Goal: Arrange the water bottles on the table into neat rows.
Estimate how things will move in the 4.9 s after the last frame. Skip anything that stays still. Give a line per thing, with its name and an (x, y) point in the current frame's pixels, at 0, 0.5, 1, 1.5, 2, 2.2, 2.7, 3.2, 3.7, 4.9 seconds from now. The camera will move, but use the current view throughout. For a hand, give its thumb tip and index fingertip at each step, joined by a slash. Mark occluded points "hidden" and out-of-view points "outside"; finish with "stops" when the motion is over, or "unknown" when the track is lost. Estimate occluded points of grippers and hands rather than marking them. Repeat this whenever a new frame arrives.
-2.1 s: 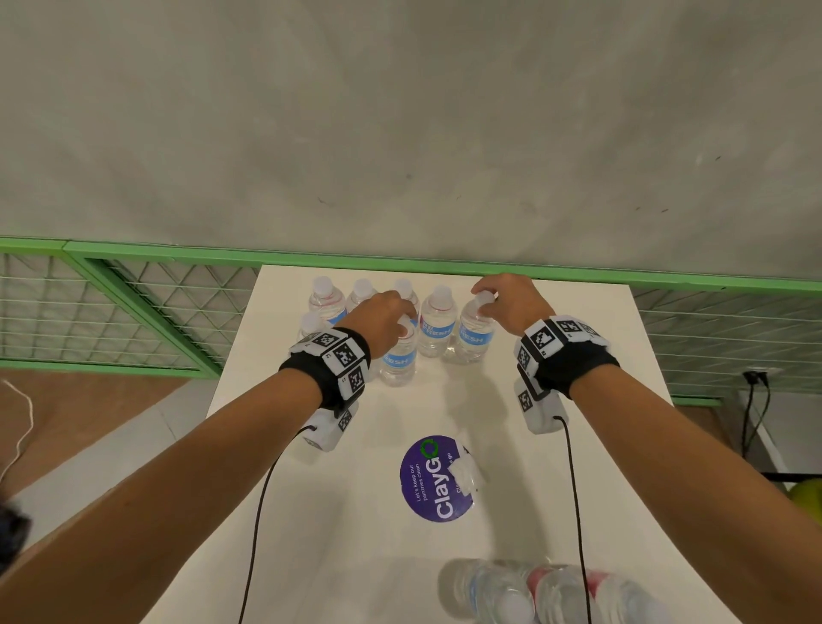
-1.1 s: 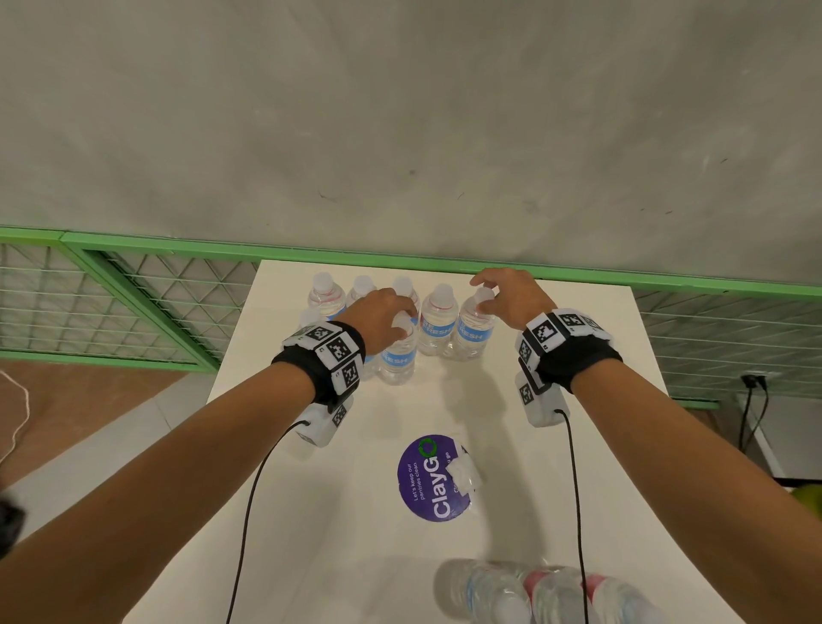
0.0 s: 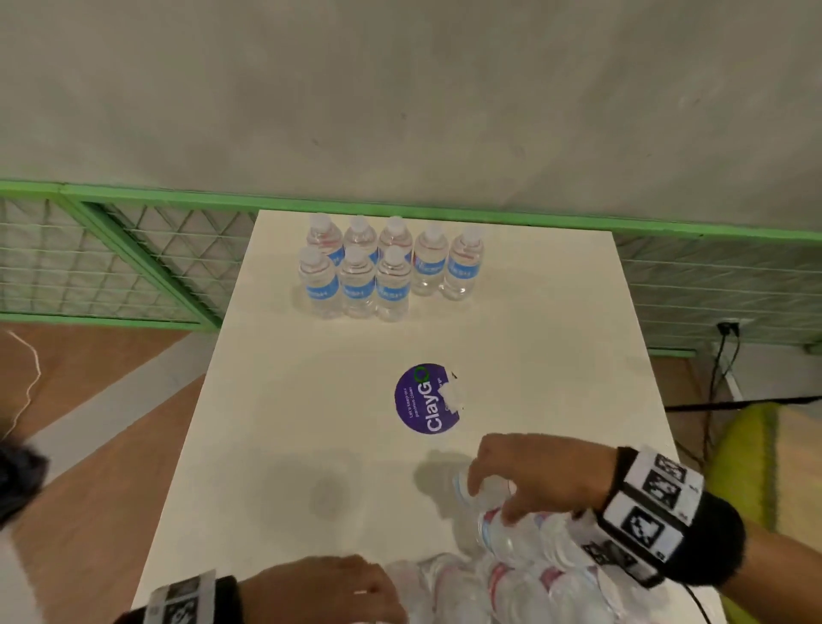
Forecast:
small clear water bottle: (406, 592) outside (411, 381) (425, 330) (429, 314) (427, 310) (427, 299) (430, 293) stops
small clear water bottle: (480, 488) (473, 478) (491, 348) (497, 332) (496, 318) (491, 310) (497, 302) (499, 297) (500, 277) (495, 272)
left hand: outside/(409, 606) outside/(401, 623) (420, 367)/(423, 357) (432, 313)/(437, 298) (442, 298)/(442, 280) (435, 287)/(440, 276) (432, 276)/(436, 262) (437, 272)/(440, 256) stops
right hand: (499, 516)/(467, 485) (484, 485)/(463, 470) (502, 336)/(494, 328) (502, 319)/(504, 304) (504, 300)/(508, 287) (509, 301)/(498, 280) (503, 290)/(500, 270) (510, 278)/(509, 264) (510, 254)/(510, 240) (503, 250)/(505, 235)

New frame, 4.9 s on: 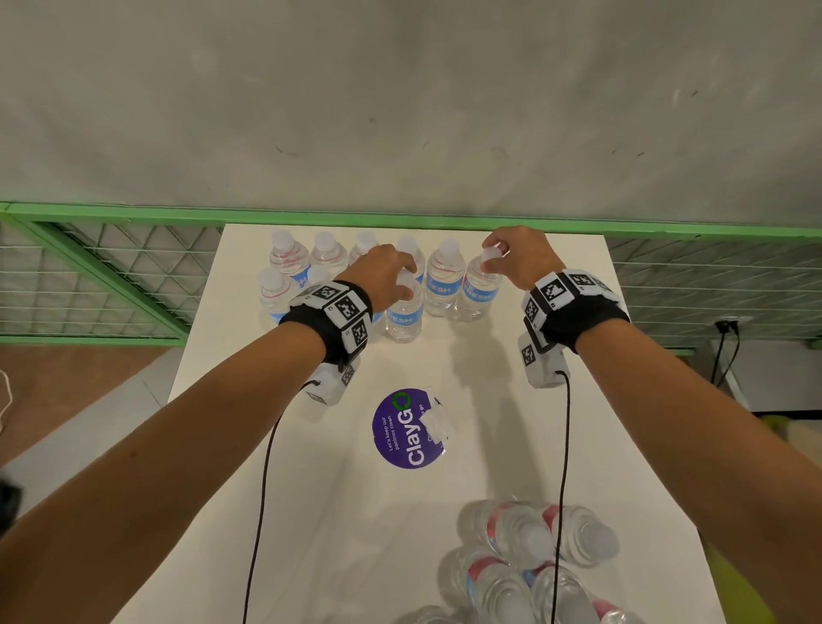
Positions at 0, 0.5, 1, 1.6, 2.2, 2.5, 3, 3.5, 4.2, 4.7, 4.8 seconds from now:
small clear water bottle: (478, 287) (486, 271) stops
small clear water bottle: hidden outside outside (299, 556) (278, 406) (277, 393) (274, 375) (273, 357) (265, 351) stops
small clear water bottle: outside outside outside (412, 467) (413, 366) (422, 354) (445, 332) (441, 319) stops
left hand: (411, 292)/(412, 268) (379, 480)/(392, 456) outside (317, 530)/(312, 506) (283, 394)/(289, 362) (274, 372)/(282, 347) (278, 347)/(281, 325) (269, 331)/(279, 309) stops
right hand: (484, 265)/(486, 247) (469, 486)/(452, 444) outside (393, 499)/(400, 487) (402, 368)/(406, 347) (415, 352)/(411, 333) (445, 324)/(442, 300) (446, 304)/(440, 283) (448, 298)/(442, 277) stops

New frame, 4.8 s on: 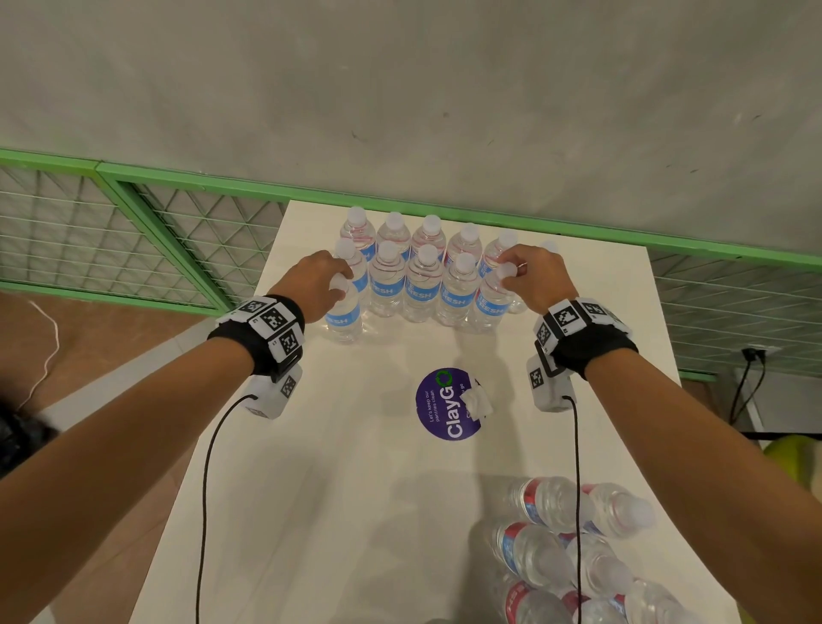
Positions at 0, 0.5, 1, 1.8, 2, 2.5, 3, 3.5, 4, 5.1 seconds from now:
small clear water bottle: outside outside outside (385, 430) (373, 379) (363, 349) (375, 329) (372, 327) (374, 324) (380, 314)
small clear water bottle: (530, 552) (530, 552) (530, 552) (471, 461) (462, 408) (491, 358) (509, 344) (516, 341) (521, 337) (530, 307)
left hand: (341, 293)/(347, 275) (349, 316)/(358, 284) outside (403, 444)/(399, 419) (381, 384)/(376, 360) (368, 340)/(365, 319) (381, 316)/(380, 294) (378, 313)/(382, 290) (383, 303)/(378, 288) (383, 295)/(385, 277)
right hand: (507, 281)/(501, 264) (510, 300)/(509, 268) (549, 596)/(521, 554) (482, 453)/(481, 445) (480, 388)/(490, 387) (494, 331)/(516, 336) (523, 337)/(516, 320) (520, 330)/(531, 312) (534, 323)/(529, 308) (543, 291)/(539, 275)

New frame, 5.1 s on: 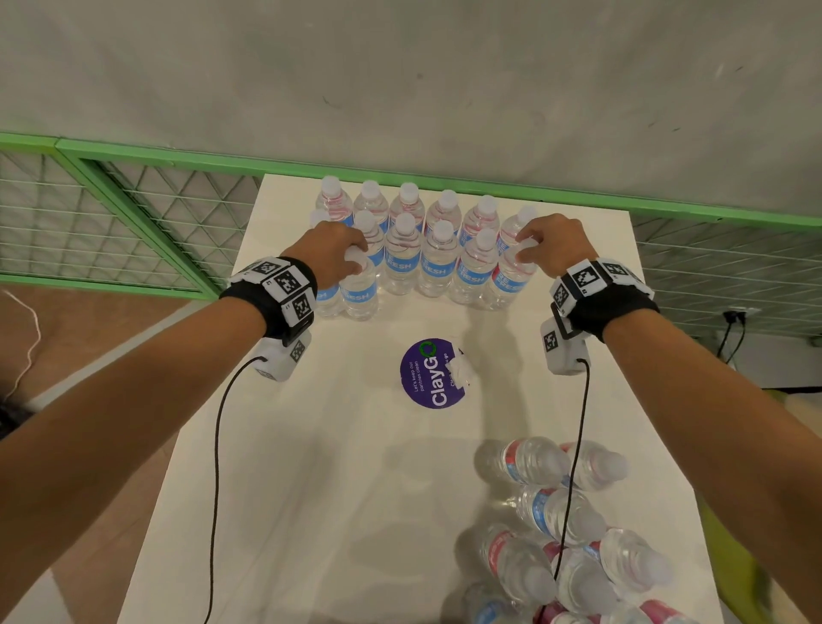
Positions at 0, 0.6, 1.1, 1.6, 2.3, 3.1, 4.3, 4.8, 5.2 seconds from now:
small clear water bottle: (518, 564) (518, 564) (518, 564) (518, 564) (442, 470) (309, 330) (313, 315) stops
small clear water bottle: (532, 461) (532, 461) (532, 461) (532, 461) (484, 416) (426, 330) (401, 294) (394, 290) (393, 289)
left hand: (360, 267)/(362, 248) (360, 265)/(363, 247) (358, 273)/(366, 240) (510, 571)/(552, 539) (440, 469)/(456, 451) (307, 318)/(306, 300) (306, 303)/(303, 283) stops
right hand: (522, 256)/(518, 241) (521, 259)/(521, 241) (526, 267)/(524, 235) (543, 510)/(532, 463) (494, 416)/(489, 403) (424, 314)/(425, 300) (404, 280)/(395, 264) (398, 274)/(389, 259) (395, 274)/(386, 258)

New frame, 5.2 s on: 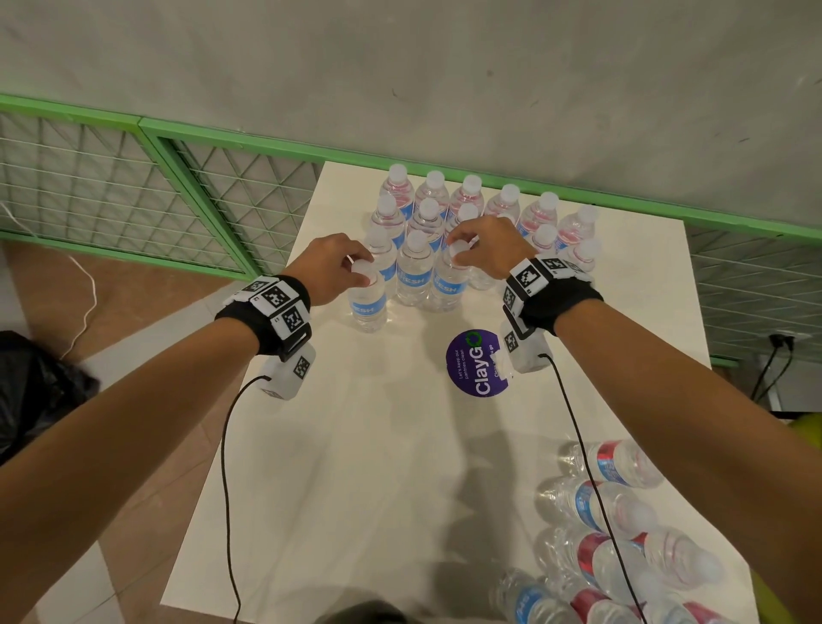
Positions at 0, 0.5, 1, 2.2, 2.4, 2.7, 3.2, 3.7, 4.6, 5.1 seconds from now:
small clear water bottle: (369, 296) (365, 296) (370, 297) (390, 315) stops
small clear water bottle: (534, 602) (534, 602) (534, 602) (534, 602) (534, 602) outside (457, 407) (413, 312) (411, 303) (416, 304)
small clear water bottle: (605, 507) (605, 507) (605, 507) (605, 507) (605, 507) (596, 512) (538, 419) (499, 326) (494, 291) (488, 285)
left hand: (369, 279)/(369, 261) (365, 279)/(369, 261) (372, 281)/(370, 263) (430, 366)/(437, 335) (543, 605)/(578, 575) outside (481, 403)/(479, 384) (430, 305)/(416, 285) (415, 290)/(419, 270) (423, 292)/(418, 270)
right hand: (457, 260)/(448, 245) (458, 260)/(450, 243) (457, 262)/(449, 243) (552, 389)/(540, 369) (636, 554)/(611, 506) (626, 541)/(617, 513) (552, 405)/(549, 401) (509, 308)/(504, 300) (501, 275)/(502, 259) (492, 268)/(495, 252)

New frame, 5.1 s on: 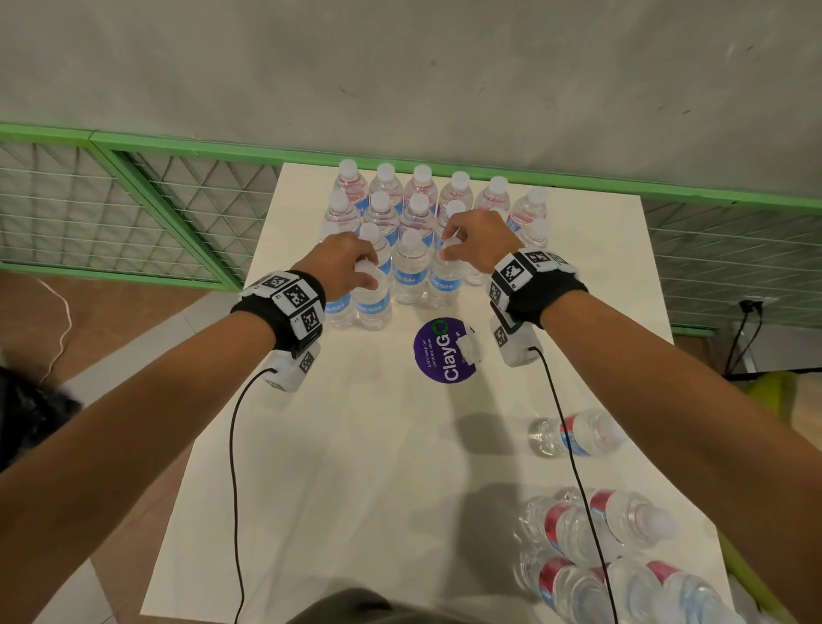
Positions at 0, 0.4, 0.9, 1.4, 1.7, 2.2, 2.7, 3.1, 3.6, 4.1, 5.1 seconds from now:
small clear water bottle: (372, 296) (372, 296) (370, 297) (371, 296) (370, 296) (389, 313) stops
small clear water bottle: (572, 531) (572, 531) (572, 531) (572, 531) (572, 531) (572, 531) (548, 506) (425, 350) (406, 312) (408, 304) (407, 301)
small clear water bottle: (578, 434) (578, 434) (578, 434) (578, 434) (578, 434) (578, 434) (579, 429) (506, 329) (493, 296) (491, 291) (484, 278)
left hand: (377, 283)/(372, 262) (380, 283)/(368, 264) (375, 281)/(369, 263) (373, 283)/(369, 263) (374, 286)/(370, 263) (546, 493)/(570, 472) (547, 493)/(579, 490) (412, 332)/(438, 323) (410, 305)/(420, 283) (410, 289)/(415, 272) (411, 287)/(415, 269)
right hand: (444, 254)/(447, 239) (445, 260)/(449, 242) (445, 255)/(450, 239) (448, 253)/(452, 237) (449, 260)/(451, 233) (596, 443)/(586, 410) (591, 423)/(585, 407) (516, 317)/(518, 305) (496, 284)/(498, 263) (498, 278)/(495, 257) (492, 264)/(487, 240)

